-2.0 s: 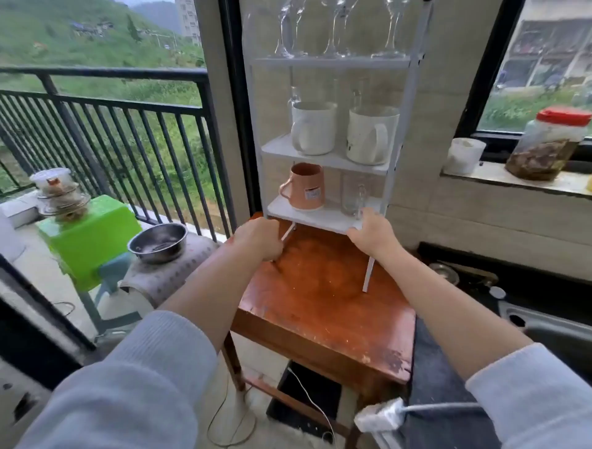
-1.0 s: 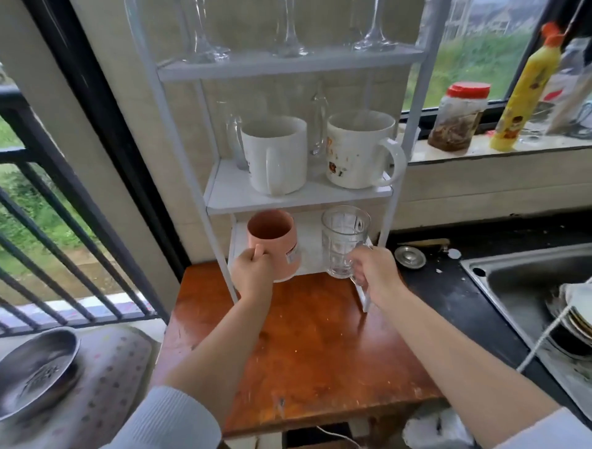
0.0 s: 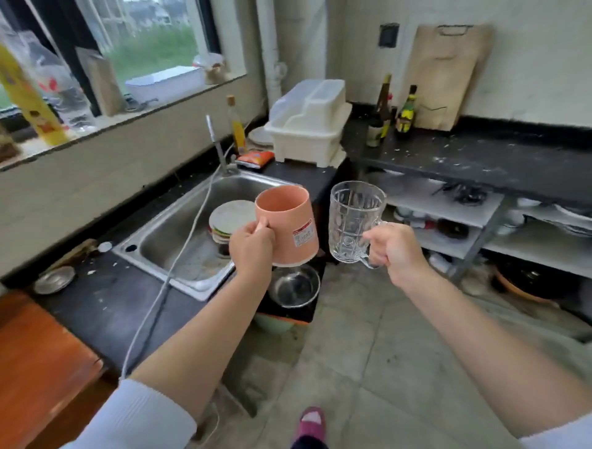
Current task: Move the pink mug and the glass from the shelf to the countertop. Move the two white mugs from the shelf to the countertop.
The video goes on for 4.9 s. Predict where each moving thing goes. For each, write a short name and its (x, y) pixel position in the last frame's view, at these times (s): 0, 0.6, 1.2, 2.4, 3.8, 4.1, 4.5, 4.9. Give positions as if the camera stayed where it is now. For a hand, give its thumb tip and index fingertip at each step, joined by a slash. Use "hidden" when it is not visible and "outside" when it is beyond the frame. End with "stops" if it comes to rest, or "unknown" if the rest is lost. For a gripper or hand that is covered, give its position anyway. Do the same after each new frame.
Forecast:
pink mug: (288, 225) (461, 118) outside outside outside outside outside hidden
textured glass mug: (355, 222) (538, 120) outside outside outside outside hidden hidden
left hand: (265, 233)/(266, 241) (439, 121)/(446, 122) outside outside outside outside (543, 117)/(531, 119) (458, 140)/(444, 143)
right hand: (363, 237)/(365, 232) (537, 141)/(563, 137) outside outside outside outside (576, 99)/(563, 101) (484, 111)/(467, 113)

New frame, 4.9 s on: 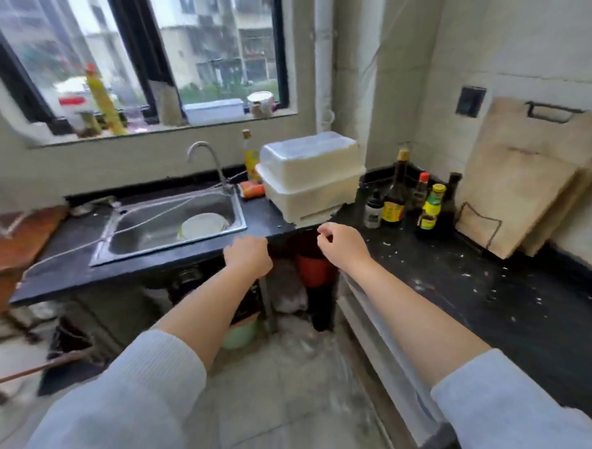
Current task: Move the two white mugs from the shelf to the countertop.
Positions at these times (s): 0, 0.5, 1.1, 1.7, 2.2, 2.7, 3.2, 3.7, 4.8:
plain white mug: hidden outside outside outside outside outside outside outside (71, 227)
white mug with cartoon print: hidden outside outside outside outside outside outside outside (5, 325)
left hand: (261, 254)/(259, 250) (49, 261)/(46, 255) outside outside outside outside outside outside (122, 212)/(97, 205)
right hand: (321, 235)/(317, 229) (108, 234)/(100, 228) outside outside outside outside outside outside (37, 349)/outside

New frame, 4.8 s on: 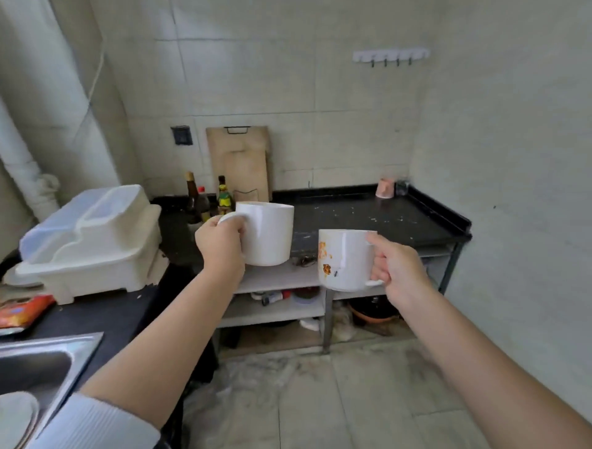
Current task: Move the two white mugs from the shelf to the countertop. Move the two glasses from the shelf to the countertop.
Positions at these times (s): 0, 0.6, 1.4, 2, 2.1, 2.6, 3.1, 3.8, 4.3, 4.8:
plain white mug: (265, 233) (360, 166) (391, 174) (398, 179) (399, 177) (402, 180) (402, 181) (404, 184) hidden hidden
white mug with cartoon print: (347, 259) (407, 185) (422, 183) (416, 179) (417, 180) (417, 183) (417, 183) (420, 183) hidden hidden
left hand: (239, 228)/(239, 224) (348, 168)/(345, 166) (386, 175)/(388, 175) (394, 190)/(394, 194) (394, 192)/(398, 192) (397, 200)/(401, 200) (396, 198)/(395, 203) (351, 208)/(345, 212) (298, 242)/(280, 244) (205, 330)/(147, 362)
right hand: (367, 235)/(380, 250) (423, 185)/(424, 185) (428, 186)/(428, 184) (416, 190)/(415, 190) (415, 192)/(415, 191) (414, 200)/(417, 199) (415, 198)/(416, 200) (376, 199)/(372, 198) (308, 213)/(296, 216) (203, 253)/(157, 257)

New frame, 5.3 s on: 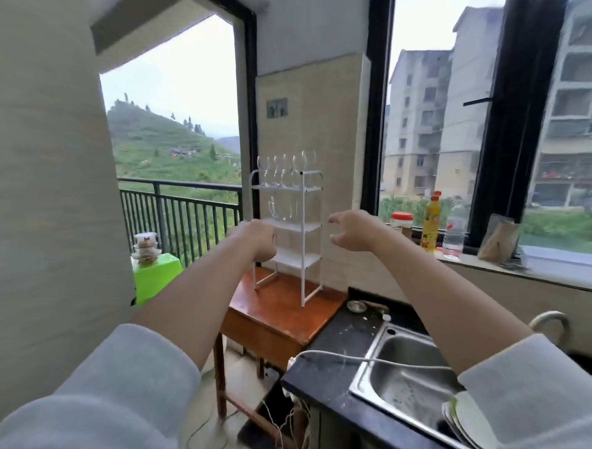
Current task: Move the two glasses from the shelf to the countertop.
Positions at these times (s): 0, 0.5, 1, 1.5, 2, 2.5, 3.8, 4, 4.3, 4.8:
ribbed glass mug: (278, 207) (278, 207) (278, 207) (278, 207) (271, 209) (261, 211) outside hidden hidden hidden
smooth flared glass mug: (298, 210) (298, 210) (298, 210) (298, 210) (293, 213) (283, 217) outside hidden hidden hidden
left hand: (267, 244)/(268, 240) (236, 221)/(236, 218) (249, 214)/(250, 211) (269, 207)/(267, 206) (268, 206)/(264, 207) (259, 207)/(247, 210) outside unknown
right hand: (334, 235)/(328, 216) (270, 220)/(271, 210) (274, 209)/(282, 206) (289, 209)/(290, 208) (288, 207)/(285, 210) (282, 208)/(274, 209) unknown

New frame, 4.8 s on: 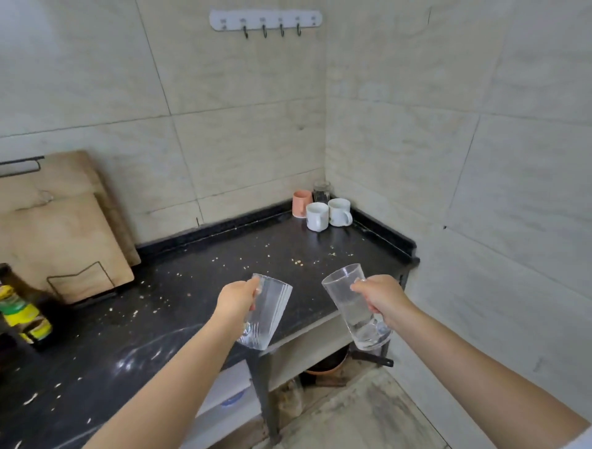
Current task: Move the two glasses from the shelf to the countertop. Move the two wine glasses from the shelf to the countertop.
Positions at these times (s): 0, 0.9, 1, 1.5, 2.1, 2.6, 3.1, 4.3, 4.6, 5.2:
ribbed glass mug: (265, 312) (267, 219) (268, 216) (276, 205) stops
smooth flared glass mug: (356, 306) (301, 213) (298, 213) (293, 212) stops
left hand: (254, 280)/(251, 295) (264, 214)/(266, 212) (266, 206)/(267, 212) (273, 204)/(272, 206) (276, 206)/(279, 212) (264, 214)/(253, 217) (220, 254)/(221, 263) unknown
right hand: (355, 286)/(370, 291) (305, 211)/(311, 210) (302, 210)/(307, 213) (296, 213)/(300, 214) (295, 215)/(300, 219) (297, 215)/(300, 218) (245, 231)/(246, 234) unknown

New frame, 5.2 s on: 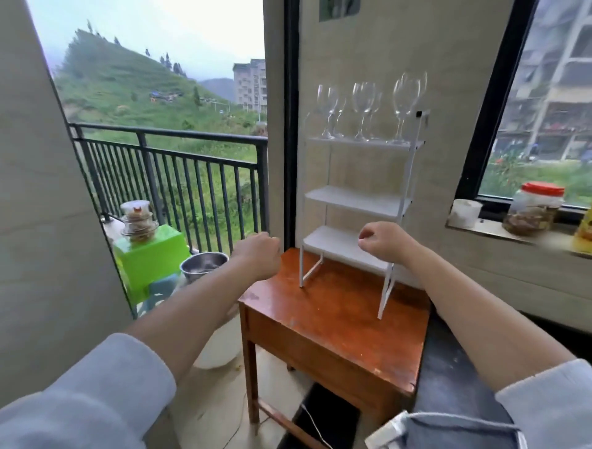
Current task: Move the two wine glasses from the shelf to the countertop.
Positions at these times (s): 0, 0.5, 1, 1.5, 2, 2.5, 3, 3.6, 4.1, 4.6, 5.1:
clear wine glass: (363, 109) (363, 109) (363, 109) (358, 110) (358, 113) (542, 200) hidden hidden hidden hidden hidden
clear wine glass: (403, 108) (403, 108) (403, 108) (398, 112) (407, 124) outside hidden hidden hidden hidden hidden
left hand: (273, 253)/(273, 249) (321, 164)/(321, 155) (360, 124)/(354, 118) (368, 124)/(361, 123) (374, 123)/(361, 124) (577, 235)/(527, 221) unknown
right hand: (360, 241)/(360, 241) (376, 135)/(379, 133) (385, 120)/(401, 113) (386, 123)/(386, 124) (390, 131)/(393, 128) outside unknown

